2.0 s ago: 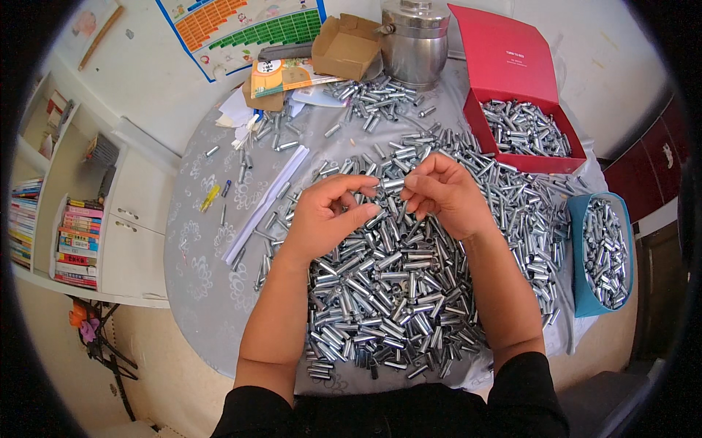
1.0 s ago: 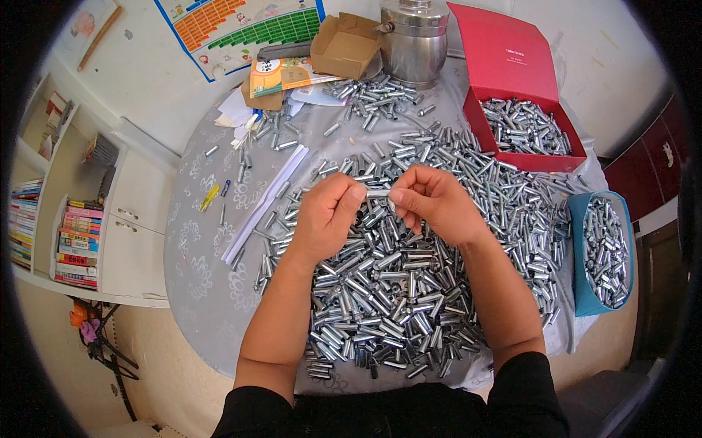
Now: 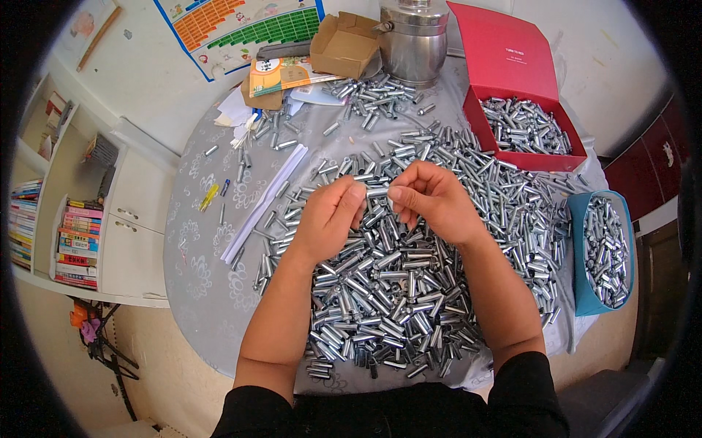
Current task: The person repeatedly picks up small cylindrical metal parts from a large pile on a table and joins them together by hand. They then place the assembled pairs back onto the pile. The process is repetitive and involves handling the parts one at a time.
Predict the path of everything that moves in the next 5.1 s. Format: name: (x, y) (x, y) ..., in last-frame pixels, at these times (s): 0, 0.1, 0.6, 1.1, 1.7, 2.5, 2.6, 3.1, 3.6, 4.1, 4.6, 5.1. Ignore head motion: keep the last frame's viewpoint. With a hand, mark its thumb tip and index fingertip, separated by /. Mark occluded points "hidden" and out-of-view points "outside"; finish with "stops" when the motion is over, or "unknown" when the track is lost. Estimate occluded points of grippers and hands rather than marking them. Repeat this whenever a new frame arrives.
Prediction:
silver sleeve anchor bolt: hidden hidden hidden hidden hidden hidden hidden hidden (383, 228) (386, 195) (376, 191) (381, 187)
left hand: (359, 189)/(359, 202) (358, 187)/(360, 201) (360, 188)/(360, 205) (363, 187)/(362, 202) (361, 188)/(361, 200) (369, 199)/(365, 191) (361, 196)/(358, 190) (326, 183)/(334, 191) (348, 194)/(354, 188) (372, 208)/(374, 192) (358, 190)/(359, 199) (364, 191)/(362, 199)
right hand: (393, 191)/(397, 193) (393, 191)/(398, 192) (395, 187)/(398, 189) (397, 184)/(399, 190) (397, 183)/(401, 190) (399, 180)/(402, 189) (405, 176)/(406, 183) (402, 258)/(403, 249) (398, 238)/(398, 229) (401, 183)/(398, 196) (392, 193)/(384, 187) (396, 186)/(397, 187)

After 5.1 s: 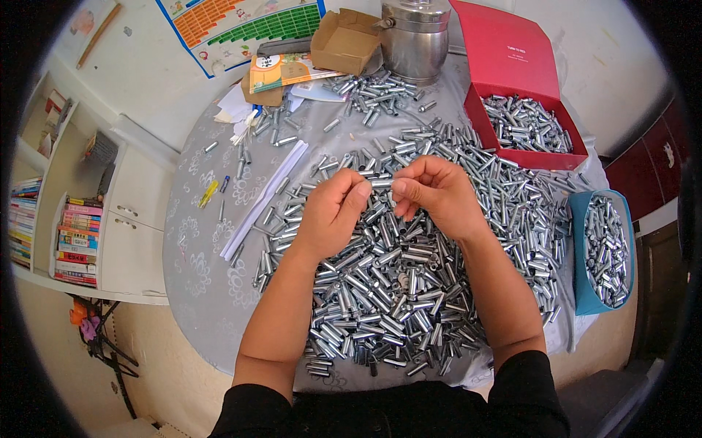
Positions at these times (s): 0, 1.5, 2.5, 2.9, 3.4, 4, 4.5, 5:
silver sleeve anchor bolt: (382, 184) (382, 185) (384, 182) (385, 180) (358, 190) hidden hidden hidden
left hand: (364, 188)/(362, 196) (366, 190)/(366, 191) (365, 188)/(366, 197) (373, 196)/(369, 193) (345, 190)/(346, 185) (285, 168)/(305, 178) (350, 191)/(354, 174) (360, 186)/(363, 176)
right hand: (397, 183)/(398, 183) (400, 177)/(400, 182) (403, 173)/(402, 180) (402, 173)/(404, 181) (410, 166)/(409, 173) (382, 297)/(386, 277) (402, 181)/(401, 179) (398, 179)/(395, 170)

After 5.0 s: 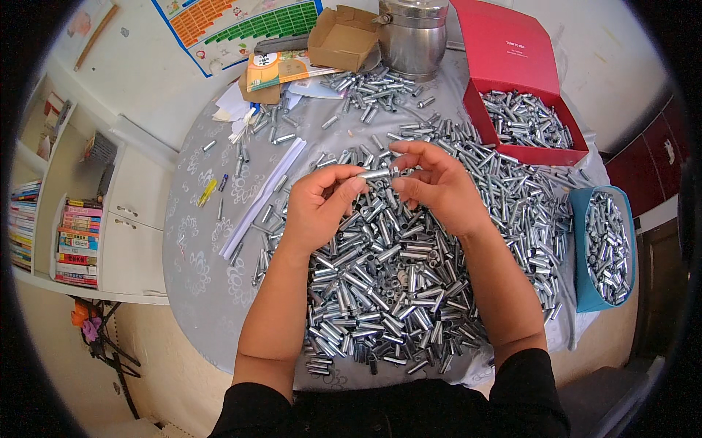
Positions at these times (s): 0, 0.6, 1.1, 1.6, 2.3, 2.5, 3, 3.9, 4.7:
silver sleeve anchor bolt: (376, 174) (374, 175) (374, 173) (375, 173) (376, 178) (356, 181) hidden hidden hidden
left hand: (359, 183)/(362, 173) (358, 183)/(360, 171) (356, 182)/(358, 169) (356, 181)/(359, 169) (355, 185)/(358, 174) (338, 180)/(343, 177) (246, 159)/(267, 176) (247, 155)/(261, 176) (348, 192)/(355, 184)
right hand: (397, 175)/(394, 166) (398, 171)/(392, 173) (396, 174)/(391, 166) (396, 177)/(391, 170) (394, 184)/(393, 175) (401, 180)/(401, 172) (376, 248)/(369, 237) (369, 255)/(366, 243) (382, 210)/(381, 207)

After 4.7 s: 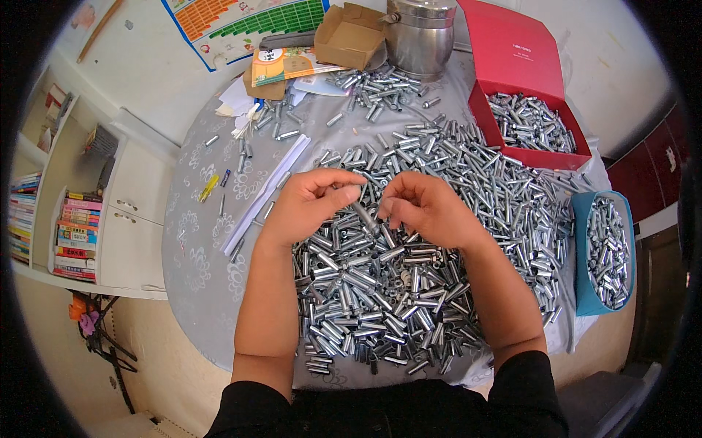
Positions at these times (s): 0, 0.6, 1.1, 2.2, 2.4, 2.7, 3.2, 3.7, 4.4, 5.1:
left hand: (353, 191)/(360, 183) (316, 159)/(321, 160) (365, 190)/(367, 173) (360, 181)/(365, 175) (360, 179)/(365, 173) (361, 179)/(365, 172) (360, 177)/(365, 172) (359, 176)/(363, 172) (351, 167)/(358, 180) (363, 175)/(366, 187)
right hand: (387, 209)/(386, 206) (377, 247)/(369, 228) (395, 178)/(387, 180) (390, 188)/(386, 178) (390, 186)/(388, 176) (392, 181)/(388, 173) (392, 184)/(389, 172) (392, 186)/(390, 173) (392, 190)/(391, 173) (389, 193)/(389, 173)

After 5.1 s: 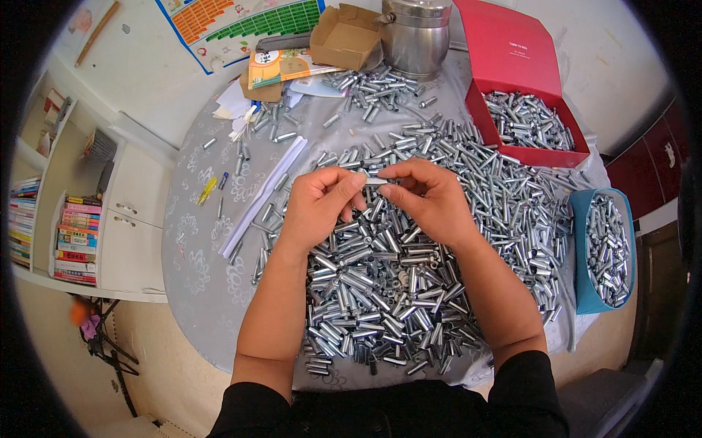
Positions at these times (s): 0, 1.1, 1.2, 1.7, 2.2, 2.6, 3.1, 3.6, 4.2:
silver sleeve anchor bolt: (375, 181) (392, 175) hidden hidden hidden hidden hidden hidden hidden
silver sleeve anchor bolt: hidden hidden hidden hidden (339, 183) (372, 182) (372, 176) stops
left hand: (359, 176)/(362, 188) (333, 200)/(337, 200) (331, 218)/(336, 213) (324, 245)/(332, 230) (345, 194)/(345, 179) (362, 195)/(363, 181) (352, 175)/(357, 181) stops
right hand: (385, 194)/(385, 174) (404, 178)/(403, 165) (404, 173)/(404, 160) (406, 163)/(404, 159) (399, 167)/(396, 173) (388, 180)/(395, 197) (384, 190)/(387, 178) (391, 181)/(389, 166) (389, 185)/(386, 172)

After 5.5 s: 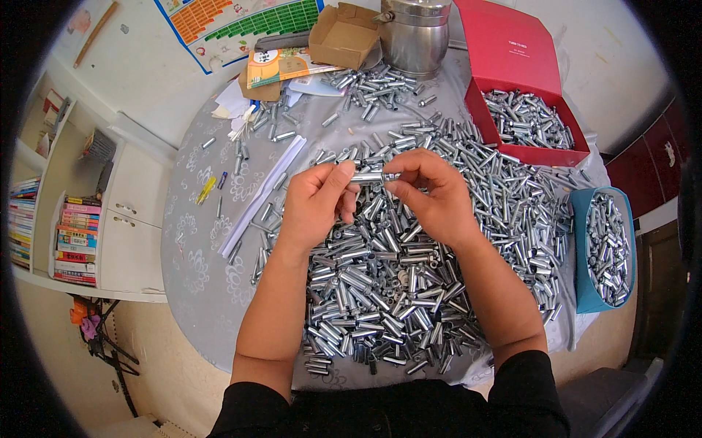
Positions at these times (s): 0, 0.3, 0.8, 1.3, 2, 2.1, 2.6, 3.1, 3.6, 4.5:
silver sleeve anchor bolt: hidden hidden hidden hidden hidden hidden (362, 193) (370, 175) (378, 182) (374, 173)
left hand: (348, 166)/(354, 189) (345, 164)/(352, 189) (347, 164)/(354, 189) (351, 167)/(356, 188) (344, 237)/(342, 229) (348, 256)/(349, 244) (357, 211)/(361, 195) (361, 188)/(362, 171) (366, 190)/(366, 177) (354, 171)/(357, 184)
right hand: (391, 187)/(390, 169) (387, 193)/(385, 180) (387, 190)/(386, 174) (390, 186)/(388, 162) (411, 174)/(408, 159) (413, 172)/(409, 157) (411, 166)/(408, 162) (393, 172)/(392, 198) (395, 168)/(399, 195) (392, 174)/(387, 166)

